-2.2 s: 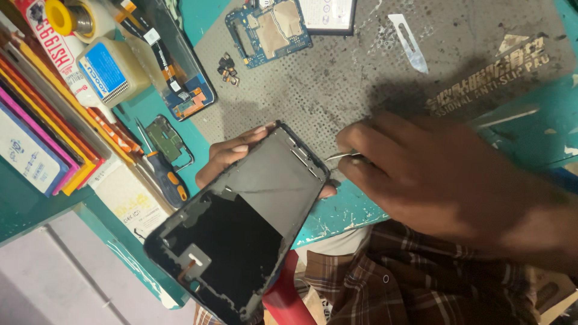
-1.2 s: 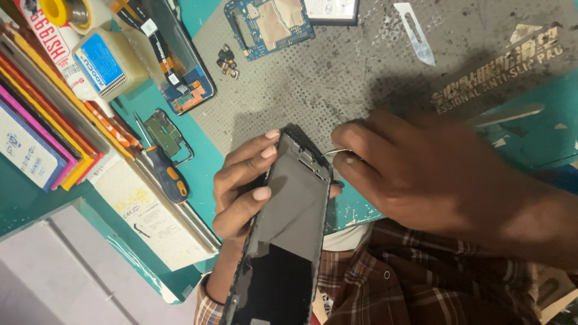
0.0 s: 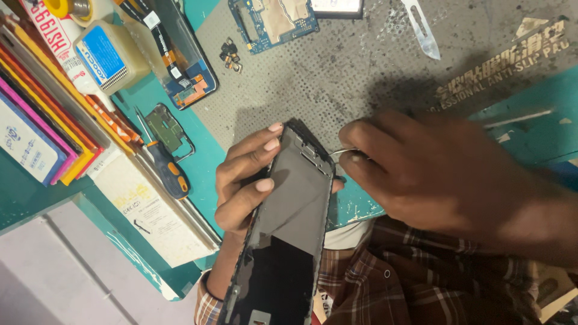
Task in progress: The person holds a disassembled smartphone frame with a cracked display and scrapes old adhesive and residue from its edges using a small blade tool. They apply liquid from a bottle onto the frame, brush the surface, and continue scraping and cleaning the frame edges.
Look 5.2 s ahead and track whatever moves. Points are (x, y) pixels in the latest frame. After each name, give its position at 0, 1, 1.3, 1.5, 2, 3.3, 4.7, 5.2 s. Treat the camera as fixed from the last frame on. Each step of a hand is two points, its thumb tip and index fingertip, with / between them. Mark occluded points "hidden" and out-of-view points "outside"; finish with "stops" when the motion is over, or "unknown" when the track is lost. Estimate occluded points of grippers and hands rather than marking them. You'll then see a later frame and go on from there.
smartphone frame: (283, 230) (241, 214) (225, 219) (234, 219) (247, 211) (234, 201) (225, 201) (221, 197)
metal tweezers: (438, 133) (419, 83) (420, 68) stops
green and black toothbrush: hidden outside outside (529, 12) (406, 122) (391, 123) (397, 153) (441, 104)
left hand: (308, 182)/(263, 182) (338, 175)/(246, 140) (330, 198)/(257, 134) (337, 191)/(240, 133) (342, 189)/(263, 135) (331, 180)/(275, 121) (320, 171)/(269, 125) (313, 148)/(231, 104)
right hand: (375, 180)/(366, 155) (366, 125)/(353, 92) outside outside (391, 141)/(364, 108) (378, 141)/(342, 109) (404, 158)/(373, 134) (425, 129)/(394, 79)

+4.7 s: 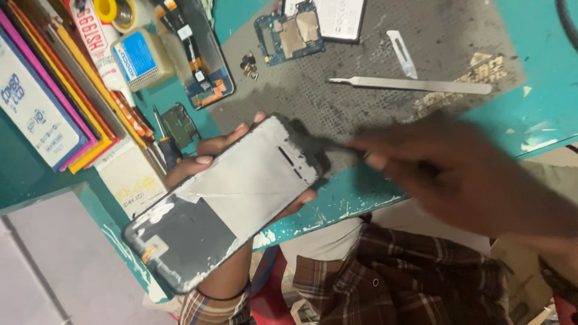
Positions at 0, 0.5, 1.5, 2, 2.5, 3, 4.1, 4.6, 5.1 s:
smartphone frame: (224, 202) (222, 197) (219, 198) (210, 200) (232, 198) (261, 194) (217, 186) (214, 160) (210, 156)
green and black toothbrush: (384, 160) (419, 119) (387, 152) (395, 133) (434, 84) (492, 9) stops
left hand: (314, 182)/(272, 134) (309, 157)/(240, 111) (310, 168)/(235, 115) (290, 173)/(216, 131) (314, 180)/(246, 124) (315, 225)/(255, 122) (298, 192)/(229, 121) (278, 169)/(203, 108) (272, 161)/(191, 109)
right hand: (389, 169)/(363, 147) (407, 145)/(382, 100) (385, 178)/(353, 134) (414, 140)/(393, 132) (492, 40)/(489, 13) (309, 131)/(289, 99) unknown

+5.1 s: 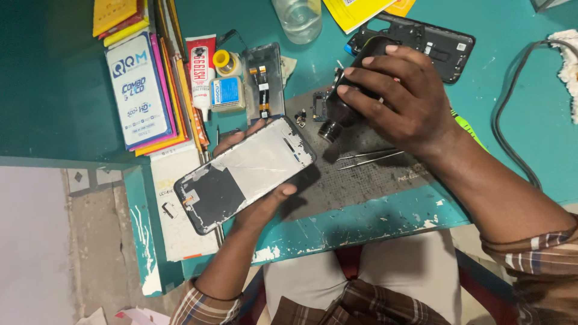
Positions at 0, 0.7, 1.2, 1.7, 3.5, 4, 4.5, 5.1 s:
smartphone frame: (246, 174) (247, 174) (247, 178) (256, 182) (262, 197) (274, 187) (298, 171) (300, 180)
left hand: (294, 190)/(242, 137) (296, 189)/(245, 134) (299, 195)/(247, 135) (306, 203)/(258, 141) (313, 230)/(275, 153) (331, 203)/(282, 135) (340, 195)/(292, 119) (345, 197)/(302, 150)
right hand: (357, 96)/(343, 89) (355, 110)/(338, 109) (354, 111)/(335, 109) (358, 109)/(344, 104) (362, 93)/(350, 83) unknown

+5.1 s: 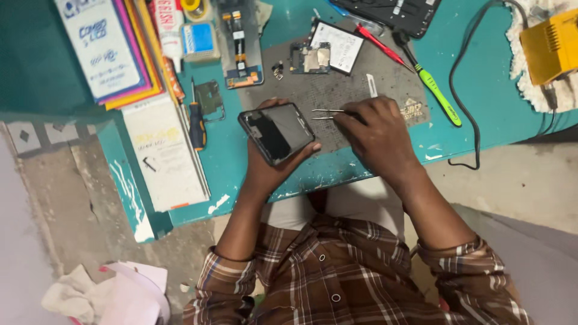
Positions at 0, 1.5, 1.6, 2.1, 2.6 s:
smartphone frame: (277, 132) (277, 150) (277, 150) (259, 164) (269, 169)
metal tweezers: (354, 112) (359, 144) (357, 143) (357, 148) (359, 148)
left hand: (318, 147)/(278, 102) (316, 163)/(278, 109) (315, 164)/(277, 110) (307, 171)/(273, 124) (314, 172)/(280, 124)
right hand: (344, 128)/(337, 114) (342, 161)/(326, 142) (339, 160)/(324, 142) (330, 169)/(319, 148) (332, 173)/(322, 153)

